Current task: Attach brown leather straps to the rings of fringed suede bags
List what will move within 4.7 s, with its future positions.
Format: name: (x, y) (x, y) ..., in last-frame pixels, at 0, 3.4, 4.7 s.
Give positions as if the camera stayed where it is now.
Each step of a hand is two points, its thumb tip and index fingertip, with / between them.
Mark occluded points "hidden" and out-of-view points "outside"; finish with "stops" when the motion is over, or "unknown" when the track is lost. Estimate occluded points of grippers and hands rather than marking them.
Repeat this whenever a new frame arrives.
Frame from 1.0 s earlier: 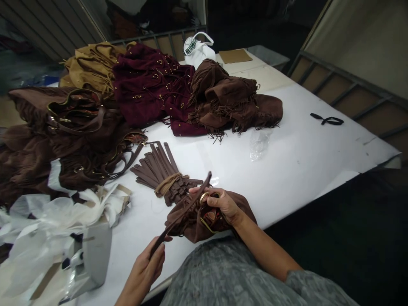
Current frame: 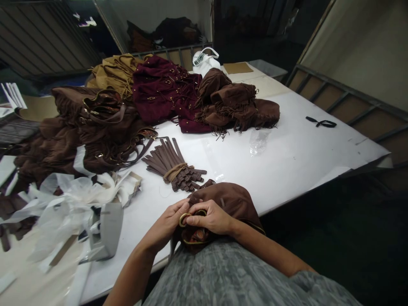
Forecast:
brown fringed suede bag: (220, 212) (219, 208) (213, 205)
brown leather strap: (175, 241) (166, 204) (157, 259)
left hand: (192, 202)/(200, 202) (181, 177)/(186, 173) (172, 215)/(176, 219)
right hand: (186, 221)/(183, 220) (179, 181)/(177, 170) (182, 206)/(183, 213)

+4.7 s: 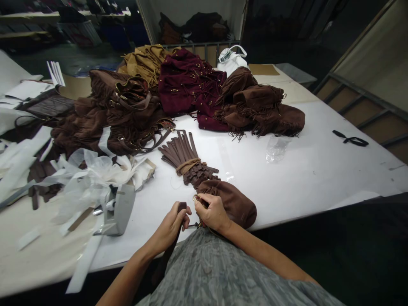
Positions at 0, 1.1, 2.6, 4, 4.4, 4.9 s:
brown fringed suede bag: (228, 206) (222, 206) (225, 201) (217, 196) (219, 195) (224, 196)
brown leather strap: (170, 248) (177, 231) (176, 229) (173, 204) (171, 203) (168, 216)
left hand: (187, 208)/(189, 213) (180, 228)/(180, 244) (183, 230)/(178, 240) (175, 202)/(176, 207) (177, 204)/(175, 210) (187, 202)/(186, 205)
right hand: (198, 201)/(197, 208) (187, 223)/(183, 217) (187, 238)/(187, 227) (184, 216)/(181, 207) (183, 198)/(183, 201) (192, 177)/(190, 181)

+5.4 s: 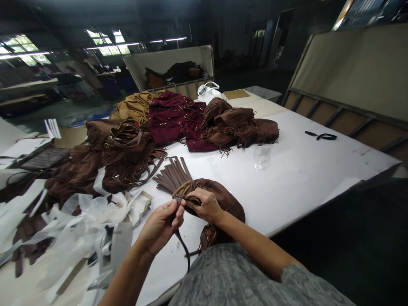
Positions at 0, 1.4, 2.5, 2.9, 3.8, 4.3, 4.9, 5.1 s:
brown fringed suede bag: (218, 212) (215, 212) (208, 216) (211, 214) (216, 210) (208, 232) (204, 230) (210, 210)
brown leather strap: (180, 238) (211, 203) (212, 243) (205, 241) (197, 225) (154, 231) (193, 219) (192, 237)
left hand: (181, 202)/(184, 205) (196, 229)/(196, 235) (198, 231)/(199, 239) (206, 241)/(208, 250) (191, 216)/(192, 213) (143, 167)/(152, 171) (194, 218)/(195, 231) (199, 226)/(196, 240)
right hand: (185, 204)/(186, 197) (228, 169)/(229, 168) (218, 244)/(202, 208) (201, 247)/(195, 231) (197, 218)/(193, 212) (197, 177)/(189, 173) (201, 213)/(191, 206) (201, 224)/(193, 216)

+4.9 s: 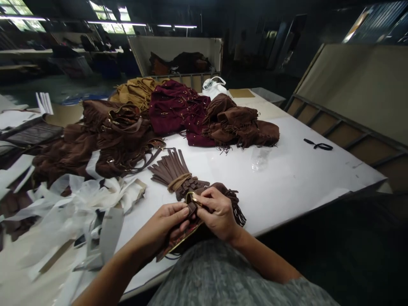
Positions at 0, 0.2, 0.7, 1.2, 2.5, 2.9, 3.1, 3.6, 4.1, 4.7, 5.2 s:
brown fringed suede bag: (201, 223) (208, 204) (200, 208) (206, 204) (201, 210) (196, 209) (194, 207) (191, 204) (187, 210) (189, 212) (188, 213)
brown leather strap: (190, 211) (188, 228) (154, 260) (154, 255) (173, 244) (165, 248) (163, 247) (155, 260) (153, 248) (144, 258) (149, 261)
left hand: (191, 210)/(191, 223) (196, 218)/(191, 232) (197, 228)/(195, 241) (196, 225)/(191, 233) (185, 240)/(182, 248) (178, 243)/(176, 252) (173, 242)/(172, 256) (160, 232)/(156, 247) (162, 233)/(156, 251) (152, 254)/(148, 278) (155, 254)/(150, 281)
right hand: (198, 206)/(190, 198) (197, 217)/(190, 208) (201, 233)/(193, 222) (198, 234)/(190, 222) (181, 255)/(177, 243) (178, 262)/(171, 241) (173, 262)/(167, 243) (161, 258)/(150, 238) (155, 262)/(156, 246) (158, 281)/(160, 268) (159, 286)/(160, 273)

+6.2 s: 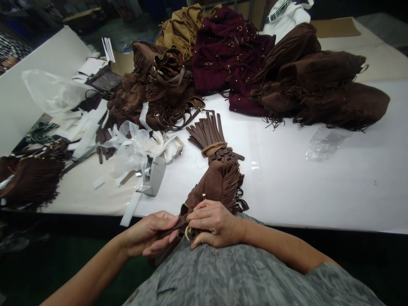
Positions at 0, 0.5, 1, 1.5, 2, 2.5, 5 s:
brown fringed suede bag: (217, 189) (217, 188) (218, 189) (216, 189) (217, 191) (219, 191) (115, 81)
brown leather strap: (171, 240) (171, 238) (175, 233) (173, 242) (175, 246) (189, 232) (128, 103)
left hand: (179, 218)/(173, 241) (184, 221)/(173, 246) (185, 222)/(173, 243) (185, 236)/(168, 256) (185, 243)/(166, 267) (202, 231)/(189, 250) (165, 87)/(171, 79)
right hand: (189, 250)/(190, 234) (190, 257)/(193, 239) (190, 256)/(198, 239) (191, 258)/(190, 246) (188, 258)/(191, 241) (197, 229)/(202, 222) unknown

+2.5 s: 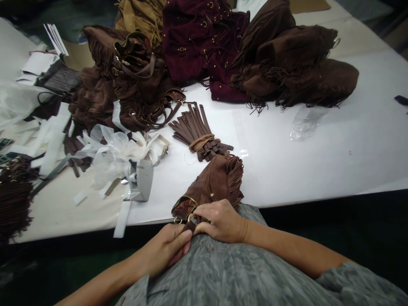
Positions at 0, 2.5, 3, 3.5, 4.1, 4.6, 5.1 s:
brown fringed suede bag: (210, 187) (73, 80) stops
brown leather strap: (187, 231) (93, 105) stops
brown fringed suede bag: (124, 53) (124, 53) (118, 44) (123, 104) (178, 160) (197, 150) (199, 186)
left hand: (196, 233)/(186, 254) (135, 80)/(140, 71) outside unknown

